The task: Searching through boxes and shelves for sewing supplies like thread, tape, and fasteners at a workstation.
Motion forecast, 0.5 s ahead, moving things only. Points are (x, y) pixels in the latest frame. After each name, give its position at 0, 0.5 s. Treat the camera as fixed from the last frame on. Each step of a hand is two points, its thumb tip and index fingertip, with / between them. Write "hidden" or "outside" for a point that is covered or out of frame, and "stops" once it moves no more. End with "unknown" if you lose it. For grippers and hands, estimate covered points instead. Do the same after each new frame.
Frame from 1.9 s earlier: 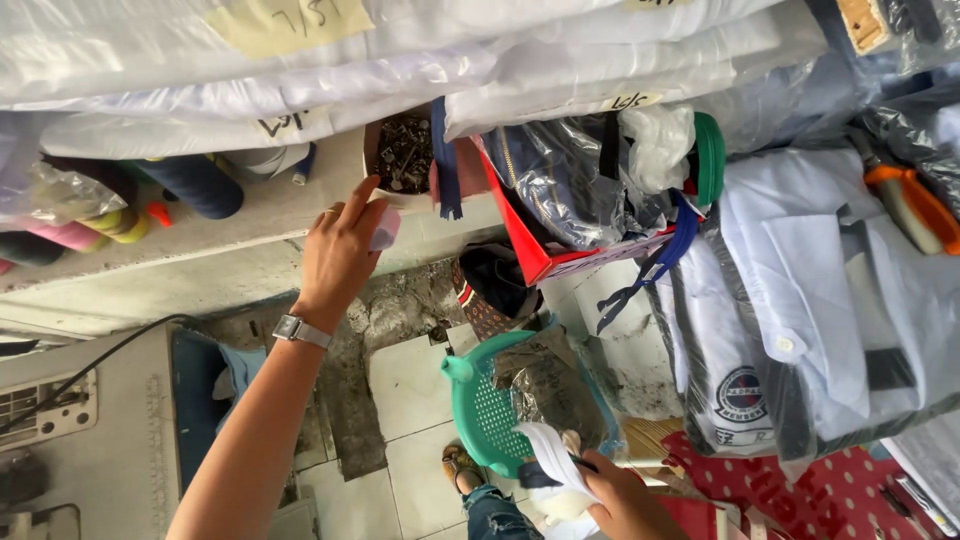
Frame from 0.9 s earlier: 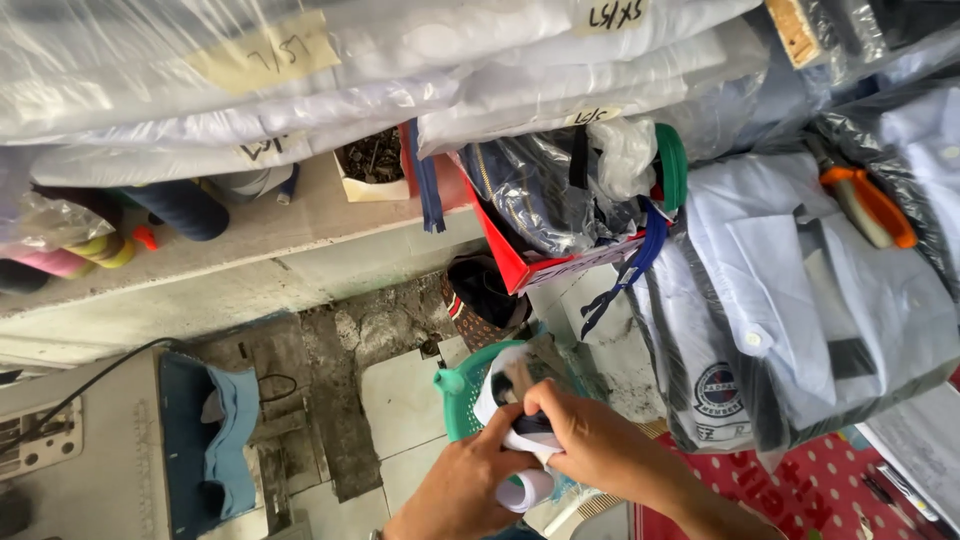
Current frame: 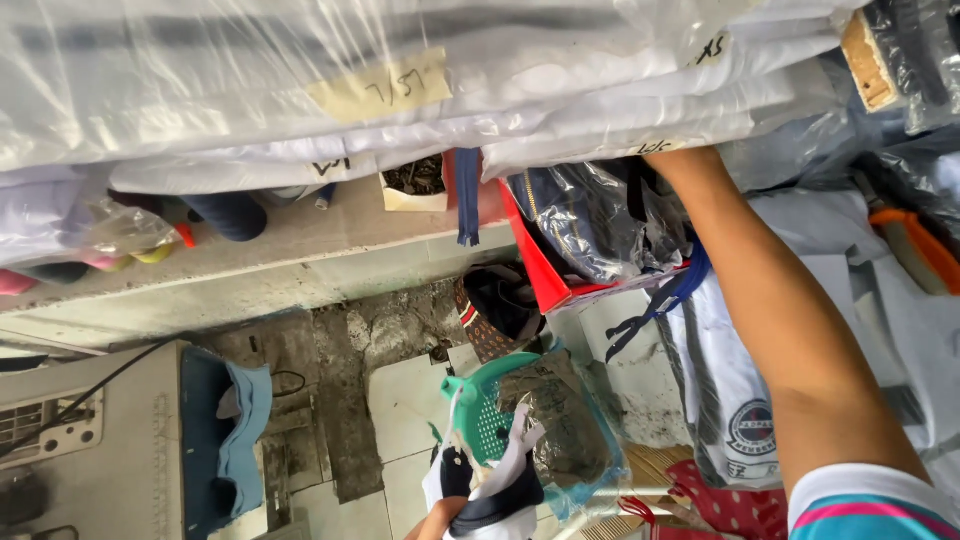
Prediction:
bundle of white and black fabric strips: (487, 483) (471, 498)
left hand: (475, 509)/(480, 504) (456, 529)/(464, 529)
right hand: (624, 157)/(641, 165) (628, 181)/(649, 141)

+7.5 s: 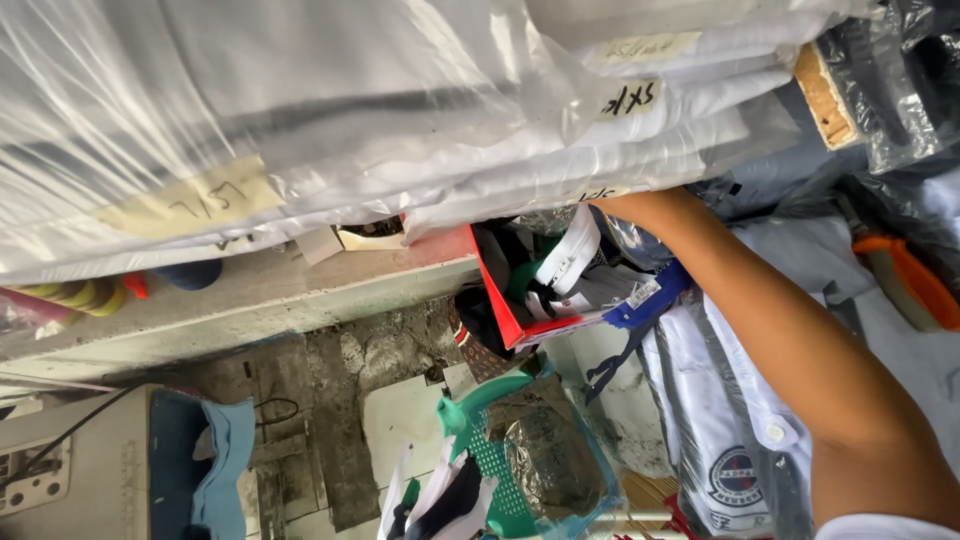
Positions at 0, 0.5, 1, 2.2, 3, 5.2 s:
bundle of white and black fabric strips: hidden hidden outside (608, 461) (578, 251) hidden
small white tape roll: hidden hidden hidden (557, 481) outside hidden
clear plastic bag of dark zippers: (638, 240) (625, 238) (606, 237) (528, 280) stops
right hand: (599, 203)/(583, 195) (568, 195)/(541, 192) (542, 289)/(509, 277) outside/(548, 473) (505, 186)/(515, 155) outside

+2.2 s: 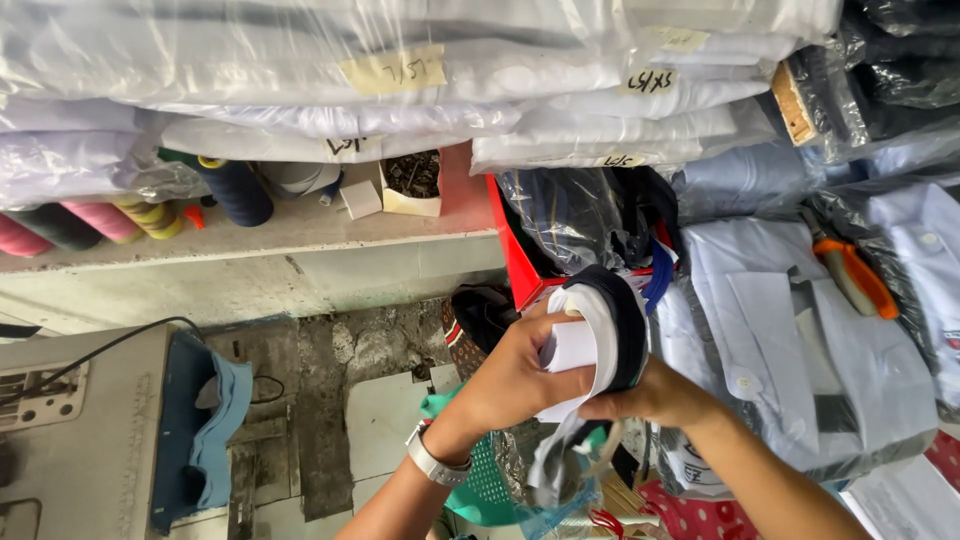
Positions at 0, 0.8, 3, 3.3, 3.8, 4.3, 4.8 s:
bundle of white and black fabric strips: (607, 342) (585, 211) hidden hidden hidden hidden hidden
small white tape roll: (567, 351) (394, 477) hidden hidden hidden hidden hidden
left hand: (599, 389)/(596, 356) (405, 444)/(406, 428) outside outside outside unknown
right hand: (584, 419)/(556, 359) (532, 149)/(540, 129) outside outside outside outside unknown

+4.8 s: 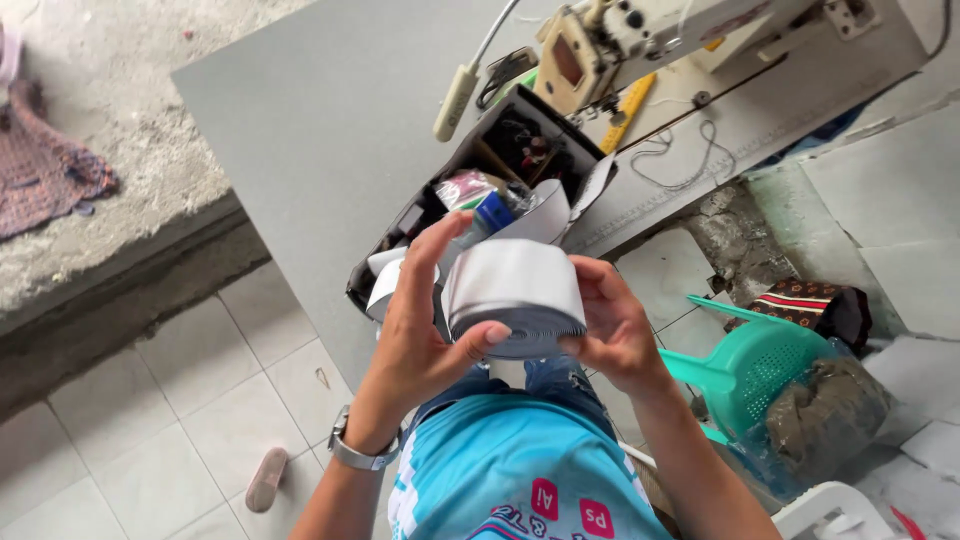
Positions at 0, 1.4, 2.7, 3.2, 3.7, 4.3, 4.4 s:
large roll of white elastic band: (513, 297) outside outside outside outside outside outside
left hand: (506, 331)/(465, 224) outside outside outside outside outside outside
right hand: (567, 339)/(561, 262) outside outside outside unknown

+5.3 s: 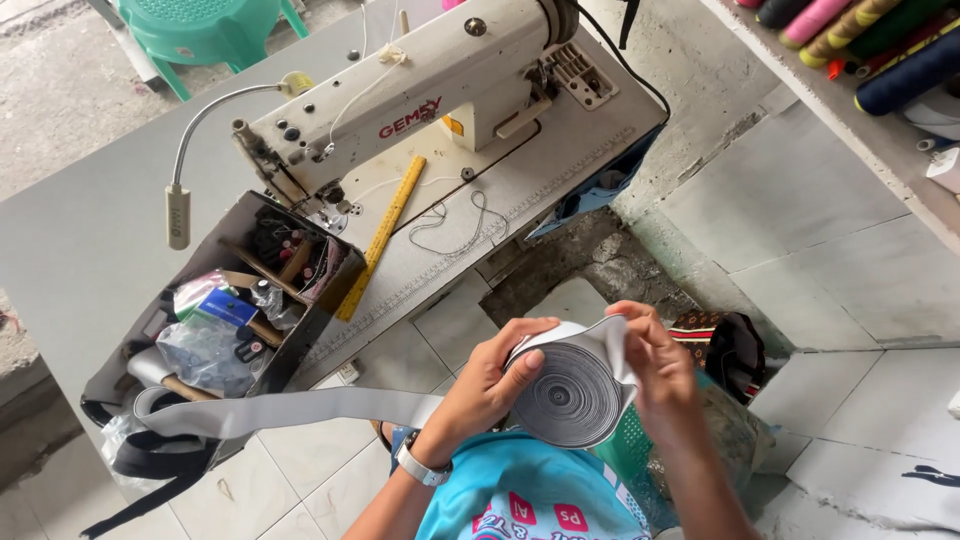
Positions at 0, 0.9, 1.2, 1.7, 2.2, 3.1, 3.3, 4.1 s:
large roll of white elastic band: (564, 386) (601, 412) (633, 377) (735, 417) (790, 430) (792, 401) (771, 406) (836, 394)
left hand: (539, 357)/(555, 329) (544, 444)/(554, 339) (610, 412)/(596, 317) (698, 434)/(715, 369) (758, 437)/(776, 376) (751, 407)/(745, 322) (747, 419)/(765, 353) (787, 421)/(783, 321)
right hand: (637, 337)/(616, 327) (610, 442)/(604, 373) (636, 409)/(663, 340) (742, 472)/(758, 372) (783, 480)/(851, 428) (821, 479)/(855, 422) (787, 486)/(843, 402) (927, 467)/(910, 396)

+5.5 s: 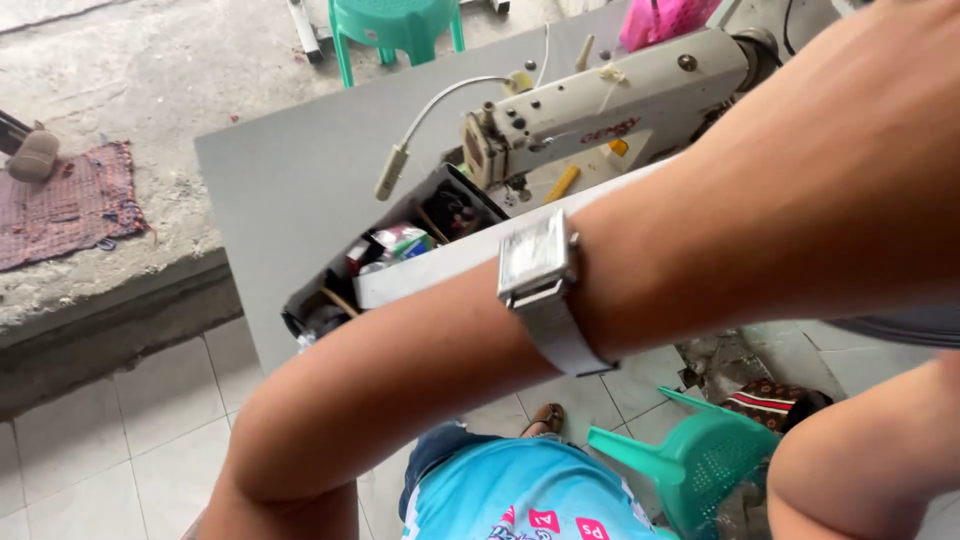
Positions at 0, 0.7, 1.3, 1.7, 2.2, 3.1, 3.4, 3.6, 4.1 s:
large roll of white elastic band: (893, 322) (475, 379) (439, 342) (398, 286) (380, 219) (326, 164) (339, 151) (310, 184) (344, 213)
right hand: (905, 290)/(909, 235) (498, 375)/(503, 329) (433, 374)/(451, 300) (388, 316)/(428, 255) (361, 234)/(398, 181) (334, 203)/(376, 142) (340, 177)/(416, 134) (329, 224)/(397, 183) (373, 248)/(426, 201)

